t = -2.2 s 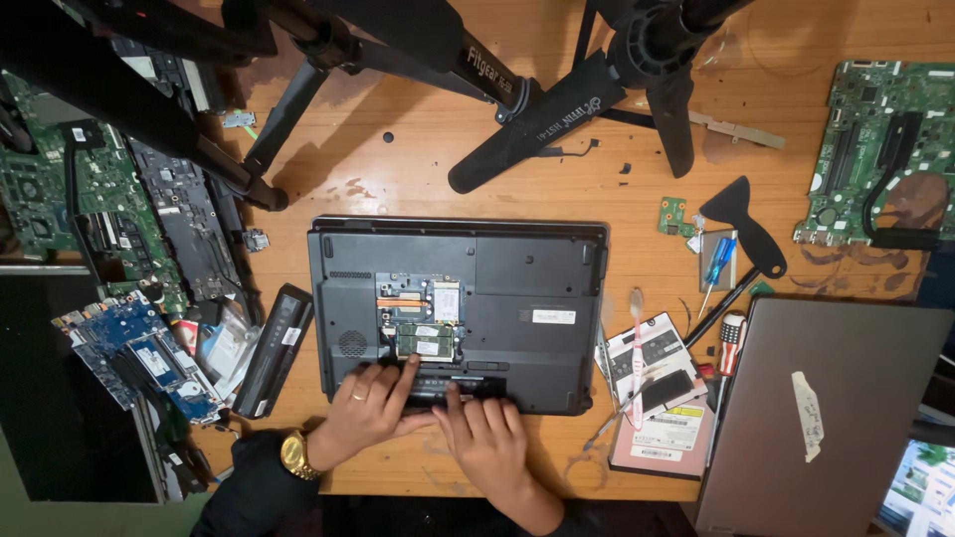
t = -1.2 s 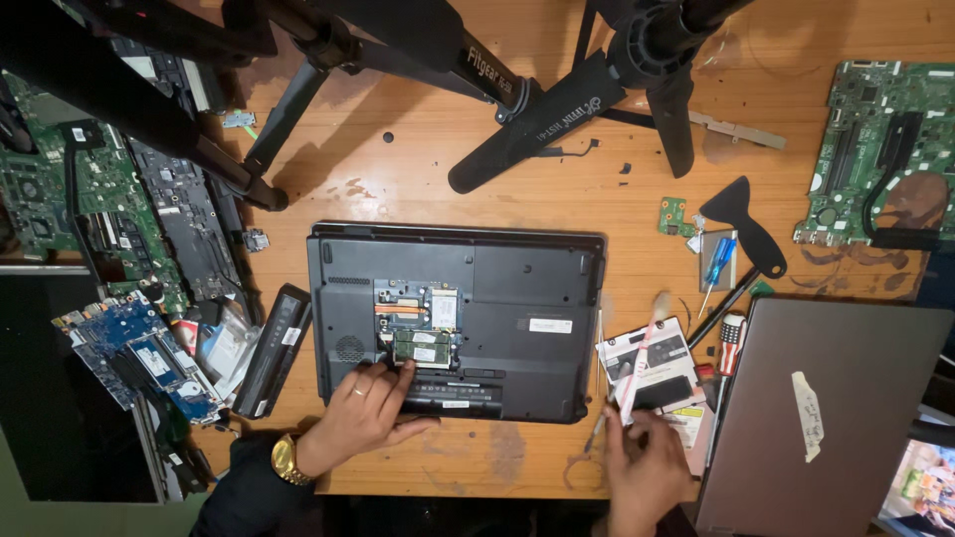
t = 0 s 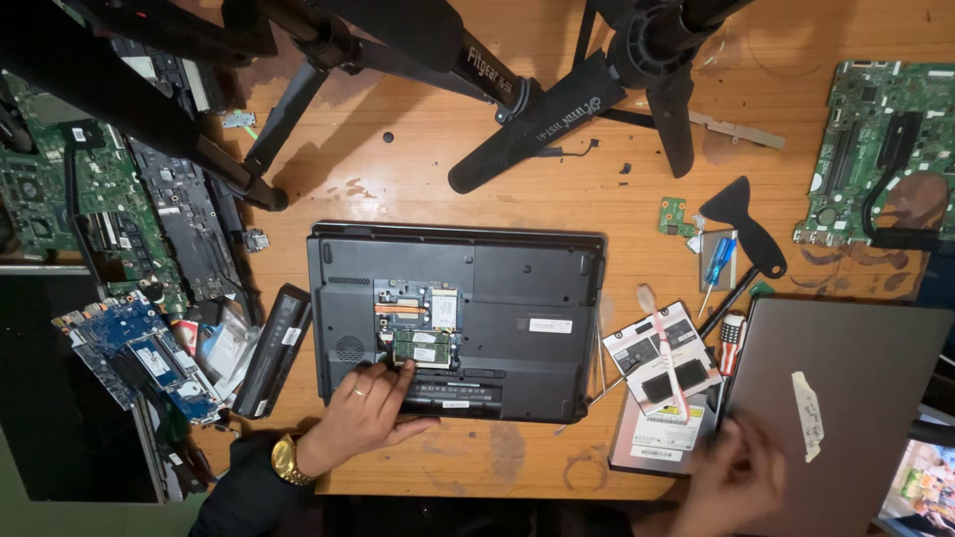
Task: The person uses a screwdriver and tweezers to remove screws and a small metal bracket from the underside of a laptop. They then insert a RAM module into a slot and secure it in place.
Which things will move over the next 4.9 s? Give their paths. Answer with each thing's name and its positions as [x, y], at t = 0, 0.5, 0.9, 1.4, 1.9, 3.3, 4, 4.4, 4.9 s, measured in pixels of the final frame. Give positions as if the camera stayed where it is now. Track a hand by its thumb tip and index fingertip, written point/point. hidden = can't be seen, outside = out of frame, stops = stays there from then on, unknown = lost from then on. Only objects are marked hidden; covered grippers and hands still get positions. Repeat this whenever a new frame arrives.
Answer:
red and white striped screwdriver: [727, 362] [724, 365] [807, 401] [728, 359] [635, 301] [610, 315] [603, 315] [618, 313] [608, 308]
silver drive caddy with black pad: [661, 358] [661, 358] [672, 350] [698, 335] stops
left hand: [434, 427]/[407, 365] [433, 427]/[405, 363] [433, 428]/[404, 366] [431, 428]/[404, 369] [432, 434]/[405, 369] [578, 275]/[569, 271] [564, 275]/[575, 266] stops
right hand: [731, 425]/[738, 424] [711, 399]/[720, 407] [779, 434]/[758, 435] [649, 323]/[661, 313] [598, 273]/[605, 260] [580, 279]/[587, 271] [592, 284]/[581, 269] [592, 274]/[594, 272] [577, 301]/[628, 293]

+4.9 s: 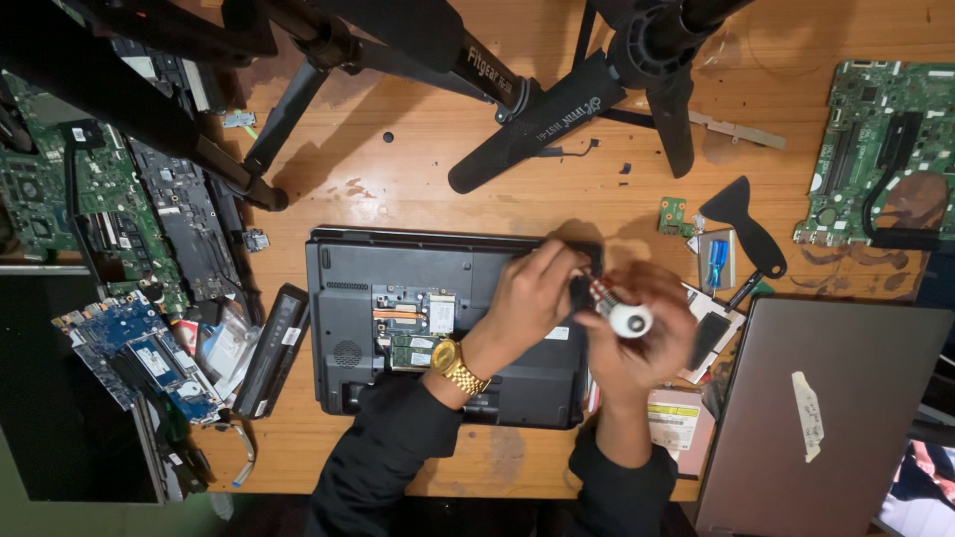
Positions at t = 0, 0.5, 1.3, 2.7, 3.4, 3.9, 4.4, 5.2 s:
red and white striped screwdriver: [609, 303] [612, 308] [629, 295] [644, 300] [620, 311] [626, 305] [620, 314] [614, 305]
right hand: [577, 297]/[629, 289] [578, 294]/[628, 284] [605, 270]/[618, 252] [600, 276]/[655, 271] [597, 284]/[635, 274] [604, 283]/[635, 274] [594, 281]/[625, 271] [588, 276]/[601, 266]

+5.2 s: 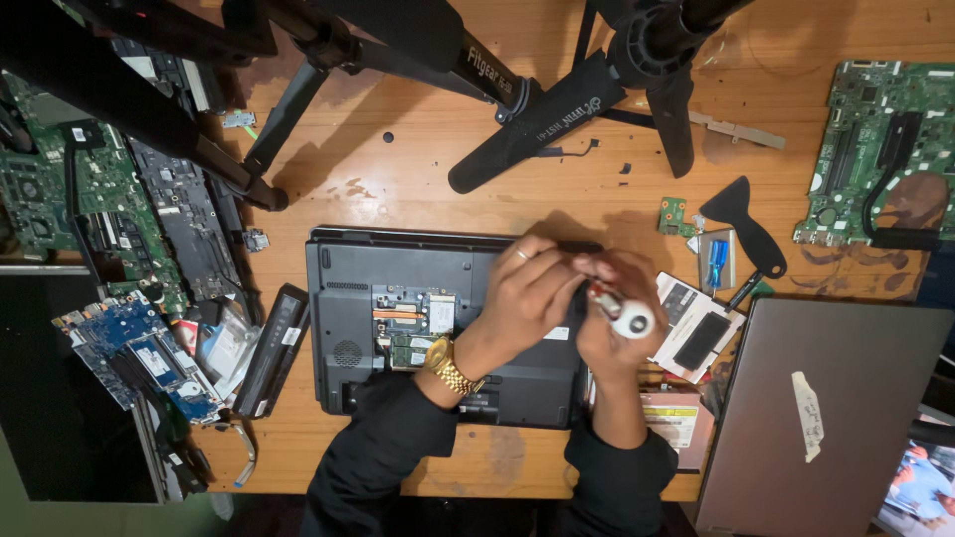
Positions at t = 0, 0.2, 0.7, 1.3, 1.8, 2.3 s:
red and white striped screwdriver: [615, 306] [604, 309] [619, 323] [628, 317] [625, 304] [635, 298]
right hand: [589, 277]/[602, 266] [591, 282]/[610, 276] [581, 287]/[602, 276] [590, 285]/[623, 273] [591, 283]/[621, 274] [608, 273]/[628, 271]

